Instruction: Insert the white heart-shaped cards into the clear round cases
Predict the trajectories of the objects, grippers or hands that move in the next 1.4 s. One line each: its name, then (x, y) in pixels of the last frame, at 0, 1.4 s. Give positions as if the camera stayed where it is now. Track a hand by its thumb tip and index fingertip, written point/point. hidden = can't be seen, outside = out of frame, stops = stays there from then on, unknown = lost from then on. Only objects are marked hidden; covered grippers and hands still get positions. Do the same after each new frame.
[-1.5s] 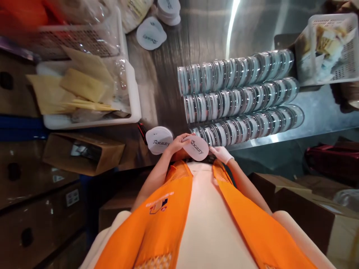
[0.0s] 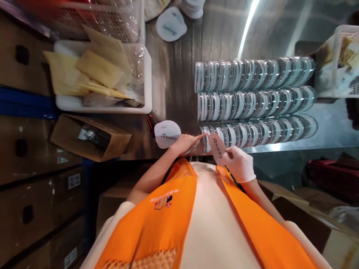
white heart-shaped card: (218, 149) (171, 138)
left hand: (195, 143)/(200, 133) (165, 134)/(161, 131)
right hand: (226, 152)/(225, 153) (201, 152)/(205, 156)

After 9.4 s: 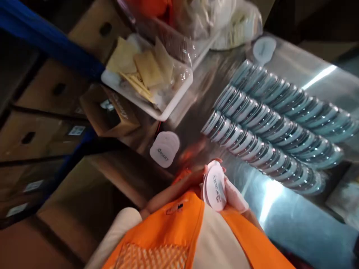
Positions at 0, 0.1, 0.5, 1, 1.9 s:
stack of white heart-shaped cards: (215, 186) (211, 194) (222, 218) (227, 228) (165, 169)
left hand: (208, 164)/(223, 160) (208, 174)/(221, 170) (227, 219)/(236, 199) (217, 211)/(223, 199) (162, 174)/(167, 159)

